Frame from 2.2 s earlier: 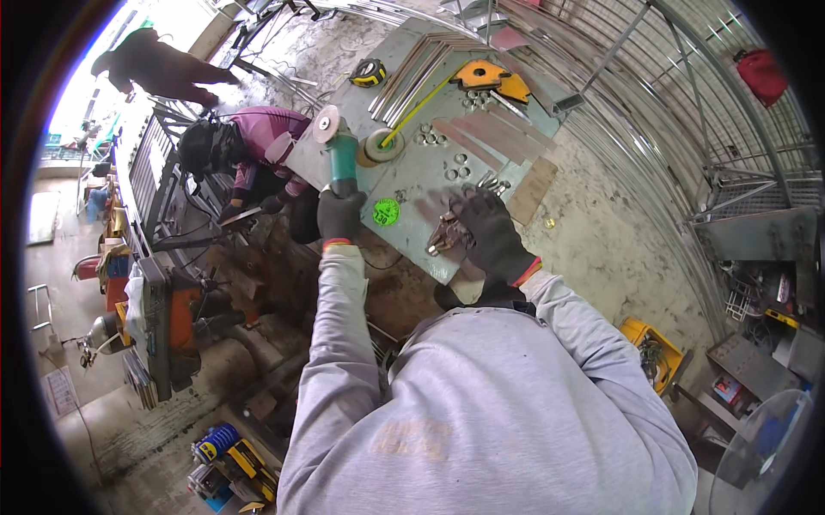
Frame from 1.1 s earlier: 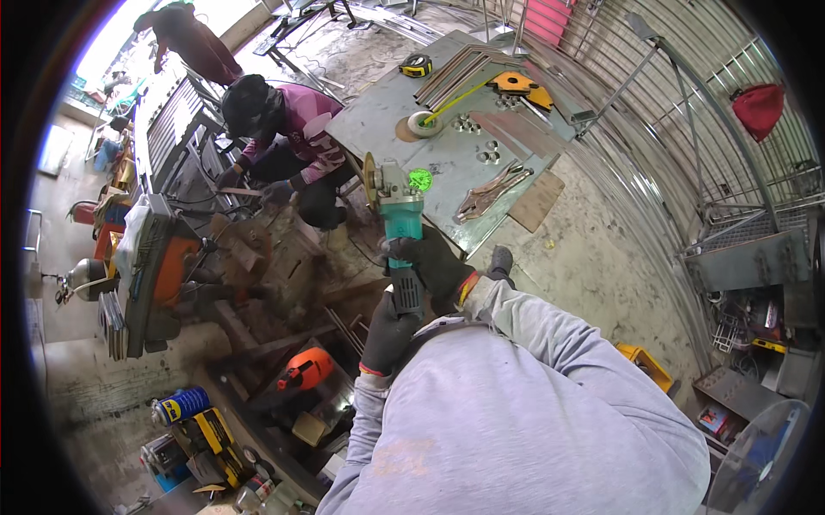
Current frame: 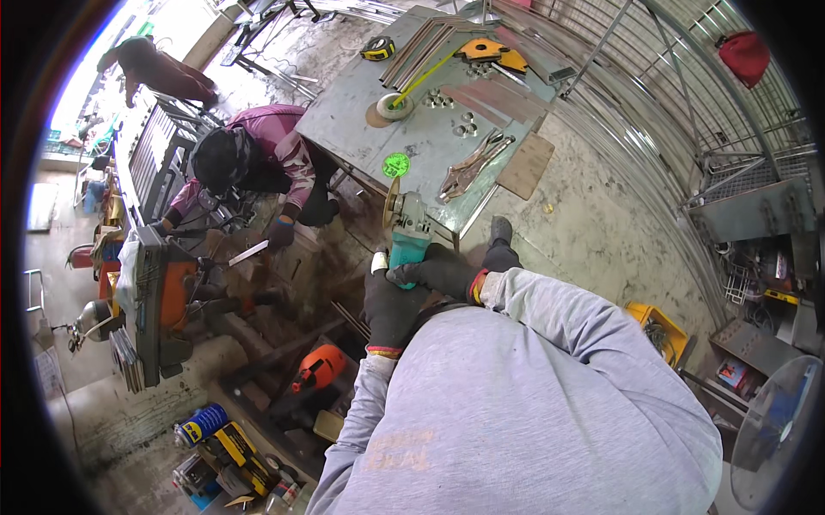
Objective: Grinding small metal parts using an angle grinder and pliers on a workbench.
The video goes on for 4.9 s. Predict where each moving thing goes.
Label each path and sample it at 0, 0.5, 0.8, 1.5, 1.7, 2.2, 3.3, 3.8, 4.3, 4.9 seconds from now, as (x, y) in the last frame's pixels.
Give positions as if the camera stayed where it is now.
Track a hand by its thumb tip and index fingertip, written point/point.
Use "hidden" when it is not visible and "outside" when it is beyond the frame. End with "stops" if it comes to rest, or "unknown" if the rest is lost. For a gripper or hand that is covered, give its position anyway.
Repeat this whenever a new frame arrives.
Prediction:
teal angle grinder: (409, 242) (403, 259) (397, 282) (418, 300) (422, 299) (437, 311) (441, 305) stops
steel locking pliers clamping a small metal part: (474, 165) (474, 165) (473, 167) (457, 195) (456, 192) stops
left hand: (423, 284)/(386, 252) (423, 287)/(397, 270) (415, 306)/(393, 291) (426, 325)/(406, 303) (429, 326)/(409, 301) (452, 334)/(423, 312) (451, 326)/(427, 301) stops
right hand: (392, 277)/(395, 266) (400, 291)/(399, 286) (480, 191)/(466, 172) (458, 209)/(442, 196) (454, 209)/(439, 198) (441, 209)/(435, 195) (440, 201)/(438, 189) (439, 201)/(438, 190) (438, 198)/(431, 186) (437, 199)/(431, 187)

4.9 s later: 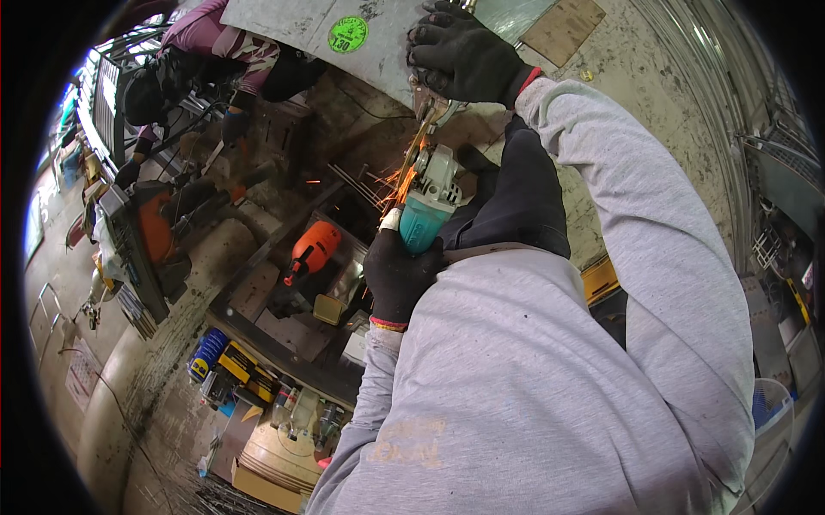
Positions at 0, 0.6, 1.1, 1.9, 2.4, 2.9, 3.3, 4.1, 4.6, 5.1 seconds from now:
right hand: (419, 72)/(409, 56) (420, 78)/(417, 62) (420, 79)/(416, 63) (418, 74)/(410, 62) (422, 72)/(410, 59) (421, 74)/(411, 60) (426, 75)/(413, 57) (456, 68)/(417, 58) (445, 72)/(424, 65) (440, 68)/(422, 62)

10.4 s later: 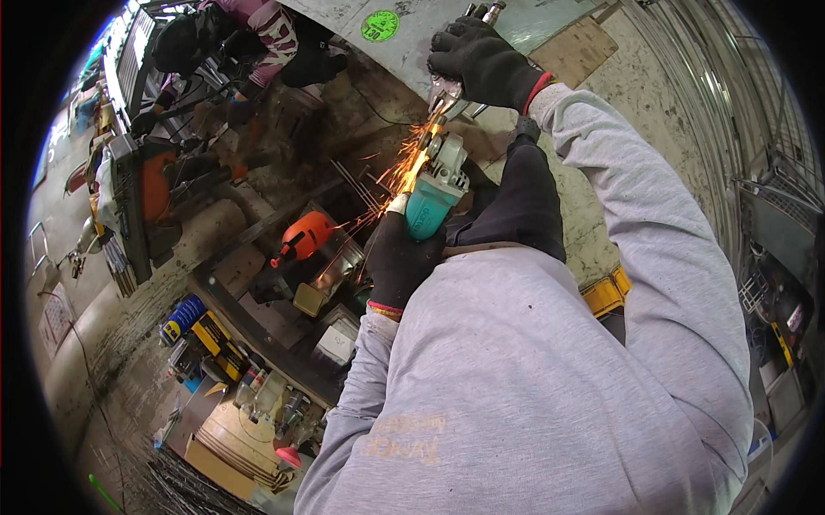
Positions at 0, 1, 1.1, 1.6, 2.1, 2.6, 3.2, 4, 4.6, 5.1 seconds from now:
teal angle grinder: (432, 198) (434, 198) (432, 202) (422, 217) (418, 213) (425, 205) (431, 199) stops
left hand: (442, 227)/(413, 198) (439, 226)/(409, 199) (438, 233)/(410, 206) (431, 243)/(404, 215) (428, 242)/(402, 213) (436, 235)/(408, 204) (438, 230)/(412, 202) (441, 222)/(412, 201) (436, 227)/(408, 198) (435, 227)/(408, 198)

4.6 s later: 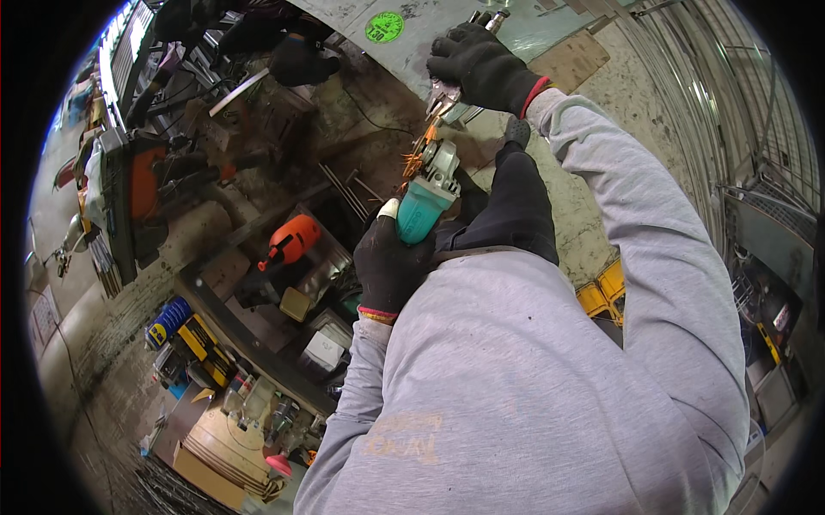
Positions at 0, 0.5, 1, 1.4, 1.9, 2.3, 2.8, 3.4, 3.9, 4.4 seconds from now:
teal angle grinder: (424, 201) (424, 201) (425, 201) (420, 217) (424, 215) (425, 211) (425, 207) (413, 209) (405, 211) (391, 213)
steel locking pliers clamping a small metal part: (462, 67) (462, 67) (461, 66) (464, 73) (468, 76) (466, 73) (465, 74) (471, 76) (476, 78) (478, 70)
left hand: (431, 230)/(403, 200) (430, 230)/(403, 201) (433, 226)/(404, 204) (425, 250)/(400, 221) (429, 243)/(406, 213) (432, 243)/(408, 210) (431, 239)/(412, 208) (421, 239)/(397, 209) (417, 241)/(391, 210) (402, 241)/(379, 217)
right hand: (449, 81)/(437, 69) (453, 80)/(438, 69) (452, 80)/(437, 69) (457, 81)/(436, 67) (462, 79)/(441, 68) (462, 79)/(435, 66) (457, 83)/(435, 66) (471, 81)/(439, 65) (483, 83)/(446, 69) (515, 70)/(475, 51)

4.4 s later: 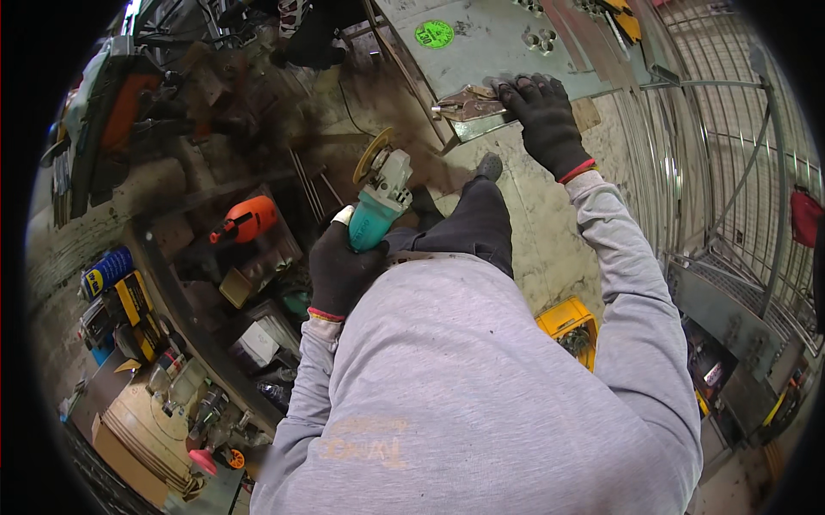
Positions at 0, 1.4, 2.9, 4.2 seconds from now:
teal angle grinder: (378, 210) (416, 216) (423, 210) (364, 212)
left hand: (382, 240)/(363, 211) (410, 246)/(397, 208) (419, 242)/(402, 200) (379, 242)/(360, 213)
right hand: (528, 111)/(501, 84) (515, 96)/(499, 73) (501, 91)/(488, 75) (495, 108)/(470, 89)

